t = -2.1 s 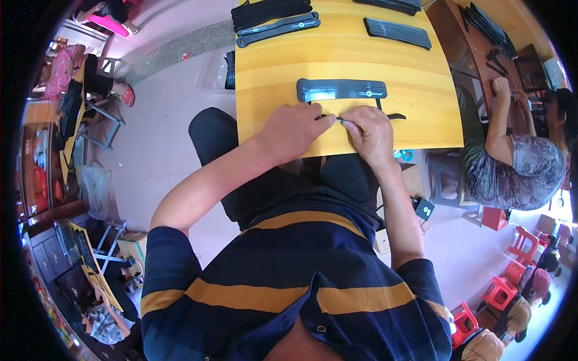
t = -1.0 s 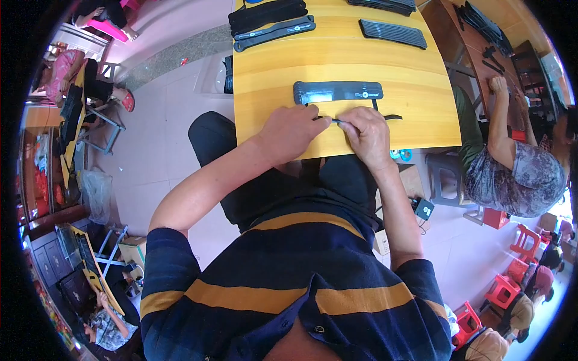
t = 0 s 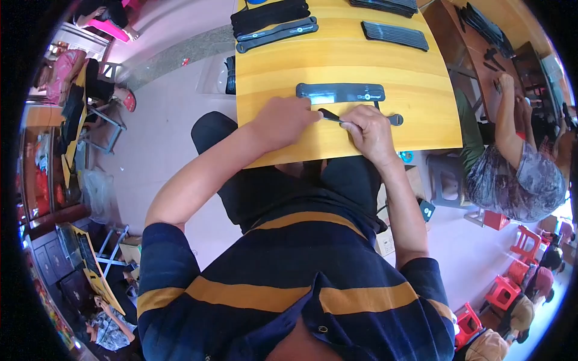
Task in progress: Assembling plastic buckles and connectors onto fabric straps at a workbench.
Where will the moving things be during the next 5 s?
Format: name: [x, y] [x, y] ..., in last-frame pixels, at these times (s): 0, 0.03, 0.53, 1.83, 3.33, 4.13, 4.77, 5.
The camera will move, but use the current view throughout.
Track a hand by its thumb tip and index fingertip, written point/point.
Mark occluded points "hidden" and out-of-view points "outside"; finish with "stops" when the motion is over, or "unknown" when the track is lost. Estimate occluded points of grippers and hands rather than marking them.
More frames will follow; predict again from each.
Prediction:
gray strap with logo and buckle: [337, 118] [337, 119] [338, 120] [355, 136] [358, 148] [363, 153] [365, 159] [366, 159]
left hand: [303, 120]/[315, 118] [301, 120]/[313, 117] [285, 122]/[304, 114] [324, 125]/[329, 112] [354, 157]/[357, 146] [356, 161]/[360, 156] [360, 167]/[354, 164] [360, 167]/[355, 164]
right hand: [344, 124]/[346, 120] [344, 124]/[346, 120] [347, 123]/[347, 119] [347, 140]/[360, 143] [363, 145]/[361, 151] [363, 153]/[366, 157] [366, 159]/[369, 161] [364, 160]/[369, 161]

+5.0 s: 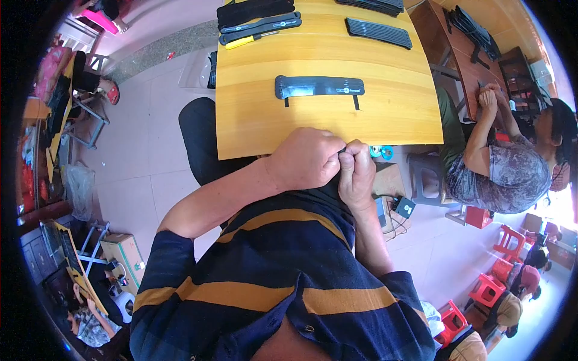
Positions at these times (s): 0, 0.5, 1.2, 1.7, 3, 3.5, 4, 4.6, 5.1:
gray strap with logo and buckle: [342, 150] [344, 150] [338, 147] [328, 148] [316, 140] [368, 121] [364, 152] [325, 169] [309, 170]
black strap with buckle: hidden hidden hidden hidden hidden [285, 109] [178, 79] [267, 56] [264, 54]
left hand: [336, 158]/[331, 155] [338, 158]/[333, 154] [331, 153]/[322, 156] [321, 151]/[312, 152] [325, 152]/[300, 152] [227, 97]/[238, 110] [158, 74]/[169, 86] [232, 57]/[235, 69] [235, 90]/[232, 91]
right hand: [341, 151]/[346, 152] [341, 151]/[346, 153] [336, 149]/[341, 151] [330, 149]/[333, 150] [325, 133]/[320, 144] [425, 131]/[414, 136] [424, 137]/[414, 135] [374, 142]/[362, 152] [357, 135]/[346, 149]

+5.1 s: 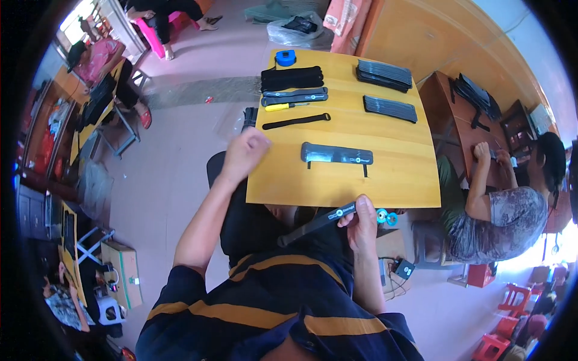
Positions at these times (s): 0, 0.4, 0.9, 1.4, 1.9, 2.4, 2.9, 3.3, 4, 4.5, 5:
gray strap with logo and buckle: [321, 222] [322, 215] [330, 216] [309, 208] [293, 195] [293, 195] [295, 199] [294, 199] [297, 203] [298, 207] [294, 209]
left hand: [270, 147]/[266, 147] [322, 232]/[321, 220] [325, 233]/[328, 230] [294, 208]/[296, 204] [286, 199]/[286, 198] [287, 199]/[287, 199] [291, 202]/[290, 201] [292, 204]/[294, 203] [296, 206]/[298, 206] [293, 205]/[297, 207] [291, 205]/[293, 208]
right hand: [363, 196]/[354, 207] [354, 191]/[343, 200] [342, 211]/[353, 205] [309, 212]/[315, 197] [292, 204]/[294, 192] unknown

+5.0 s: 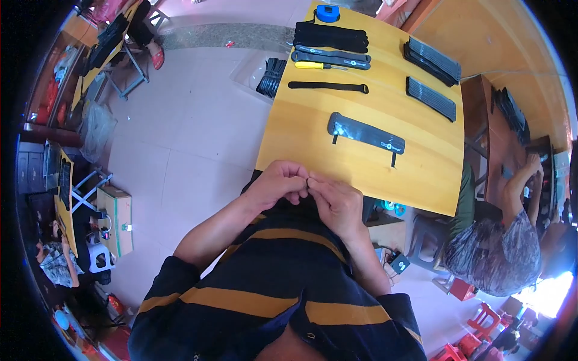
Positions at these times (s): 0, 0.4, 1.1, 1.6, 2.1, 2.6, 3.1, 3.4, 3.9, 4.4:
gray strap with logo and buckle: [308, 187] [309, 181] hidden hidden hidden hidden [391, 144] [477, 171] [377, 177] [374, 190]
black strap with buckle: hidden hidden hidden hidden hidden hidden [346, 121] [188, 81] [365, 69] [418, 123]
left hand: [305, 181]/[307, 184] [307, 181]/[306, 185] [316, 187]/[311, 188] [312, 186]/[306, 185] [327, 190]/[316, 188] [334, 175]/[330, 180] [313, 104]/[309, 121] [139, 88]/[142, 105] [361, 54]/[348, 68] [402, 100]/[394, 108]
right hand: [315, 189]/[312, 182] [312, 186]/[313, 175] [321, 182]/[324, 191] [319, 184]/[322, 191] [326, 177]/[321, 188] [338, 159]/[321, 177] [429, 143]/[409, 155] [480, 200]/[471, 210] [431, 190]/[417, 201] [419, 202]/[404, 213]

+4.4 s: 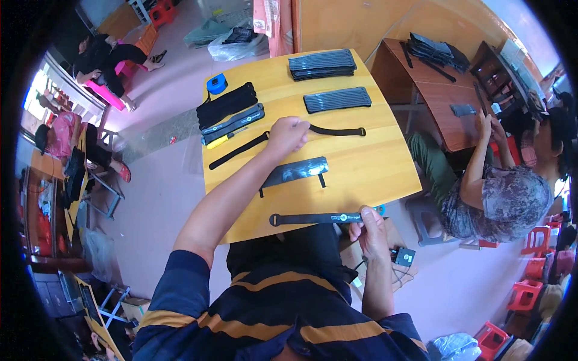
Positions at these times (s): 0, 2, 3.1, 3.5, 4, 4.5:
gray strap with logo and buckle: [318, 218] [300, 232] [308, 244] [297, 243] [274, 238] [277, 237]
left hand: [308, 122]/[306, 134] [284, 217]/[285, 213] [281, 221]/[280, 222] [270, 224]/[269, 223] [254, 231]/[251, 230] [259, 230]/[256, 229]
right hand: [367, 205]/[360, 223] [302, 206]/[297, 213] [287, 213]/[292, 221] [275, 218]/[282, 223] [258, 222]/[267, 226] [261, 217]/[269, 224]

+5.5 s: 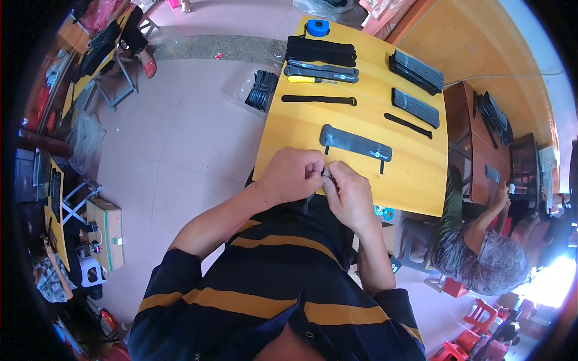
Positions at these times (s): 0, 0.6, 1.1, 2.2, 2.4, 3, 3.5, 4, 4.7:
right hand: [325, 179]/[329, 177] [326, 168]/[327, 172] stops

